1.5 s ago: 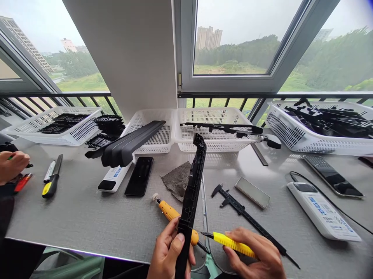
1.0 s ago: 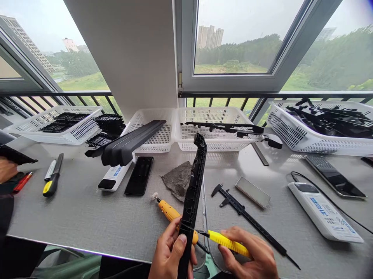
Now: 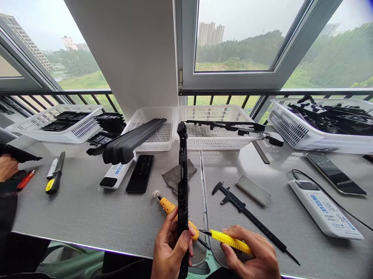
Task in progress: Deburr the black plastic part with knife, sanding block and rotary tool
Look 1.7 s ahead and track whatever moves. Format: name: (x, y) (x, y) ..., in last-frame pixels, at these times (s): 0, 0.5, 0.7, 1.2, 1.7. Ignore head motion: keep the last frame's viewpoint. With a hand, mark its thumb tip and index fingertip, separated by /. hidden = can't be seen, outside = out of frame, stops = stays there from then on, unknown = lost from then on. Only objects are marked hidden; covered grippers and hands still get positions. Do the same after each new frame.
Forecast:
long black plastic part with hooked end: (183, 198) (180, 199) (180, 199) (180, 199) (186, 189)
yellow utility knife: (229, 240) (229, 241) (228, 242) (231, 241) (209, 210)
right hand: (224, 242)/(225, 238) (224, 243)/(225, 240) (225, 243)/(225, 239) (226, 240)/(226, 237) (194, 222)/(209, 194)

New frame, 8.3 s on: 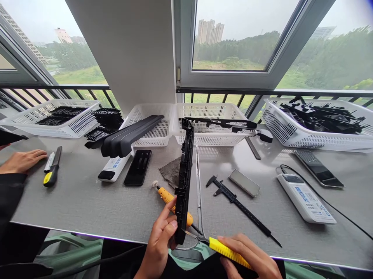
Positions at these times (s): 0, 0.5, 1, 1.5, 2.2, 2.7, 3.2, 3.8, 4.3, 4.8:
long black plastic part with hooked end: (184, 182) (184, 181) (185, 182) (185, 186) (187, 187) (187, 190) (189, 191) (191, 194) stops
yellow utility knife: hidden hidden hidden (220, 230) (217, 217) (215, 219) (216, 213) (217, 211) (212, 213) (215, 213)
left hand: (175, 217)/(176, 199) (177, 217)/(178, 200) (177, 217)/(179, 201) (176, 214)/(180, 203) (176, 213)/(182, 206) (176, 215)/(180, 206) (177, 217)/(182, 208) stops

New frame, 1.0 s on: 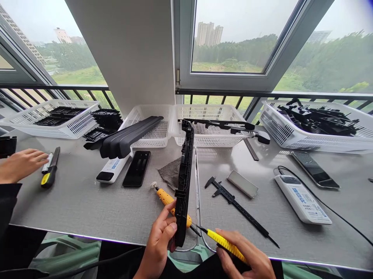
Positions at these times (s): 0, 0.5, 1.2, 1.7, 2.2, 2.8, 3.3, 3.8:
long black plastic part with hooked end: (184, 184) (184, 187) (185, 188) (185, 191) (187, 192) (189, 195) stops
yellow utility knife: hidden (218, 231) (215, 218) (213, 220) (214, 214) (215, 212) (211, 214) (214, 214)
left hand: (176, 218)/(178, 202) (175, 215)/(178, 204) (175, 214)/(181, 207) (175, 216)/(179, 207) (176, 218)/(181, 209) stops

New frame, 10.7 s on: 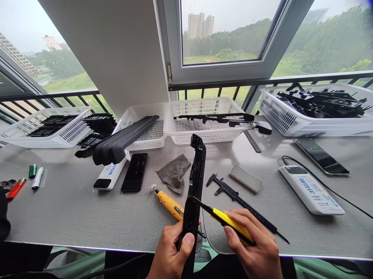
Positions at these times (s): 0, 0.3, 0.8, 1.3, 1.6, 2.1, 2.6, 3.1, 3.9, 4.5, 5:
long black plastic part with hooked end: (192, 207) (188, 206) (186, 205) (183, 214) (180, 221) (177, 221) (175, 227) (179, 221) (178, 225) stops
yellow utility knife: (228, 222) (219, 223) (223, 220) (212, 222) (215, 216) (213, 223) (214, 229) (221, 217) (227, 214) (216, 226) (215, 227)
right hand: (230, 222)/(226, 218) (217, 226)/(213, 218) (220, 222)/(217, 215) (212, 227)/(204, 217) (218, 224)/(209, 209) (212, 230)/(208, 221) (208, 232)/(210, 229) (218, 223)/(216, 214) (222, 221)/(220, 213) (216, 230)/(213, 221) (216, 232)/(212, 224)

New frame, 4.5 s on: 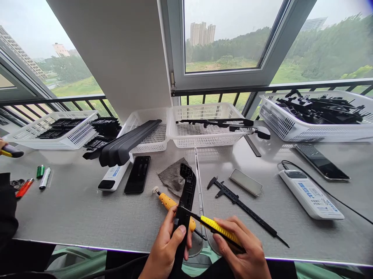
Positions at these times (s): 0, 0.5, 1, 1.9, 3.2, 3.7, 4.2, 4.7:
long black plastic part with hooked end: (181, 227) (181, 228) (181, 234) (180, 233) (179, 233) (180, 233) (179, 232) (176, 233)
yellow utility knife: (217, 228) (216, 229) (218, 233) (214, 227) (202, 227) stops
left hand: (184, 221)/(186, 209) (184, 220)/(186, 208) (183, 222)/(187, 216) (180, 217)/(182, 208) (173, 217)/(177, 206) (174, 216)/(175, 206) (172, 215)/(177, 207) (172, 214)/(179, 215)
right hand: (217, 232)/(214, 223) (217, 234)/(214, 226) (219, 236)/(215, 231) (216, 231)/(204, 219) (199, 234)/(193, 215) stops

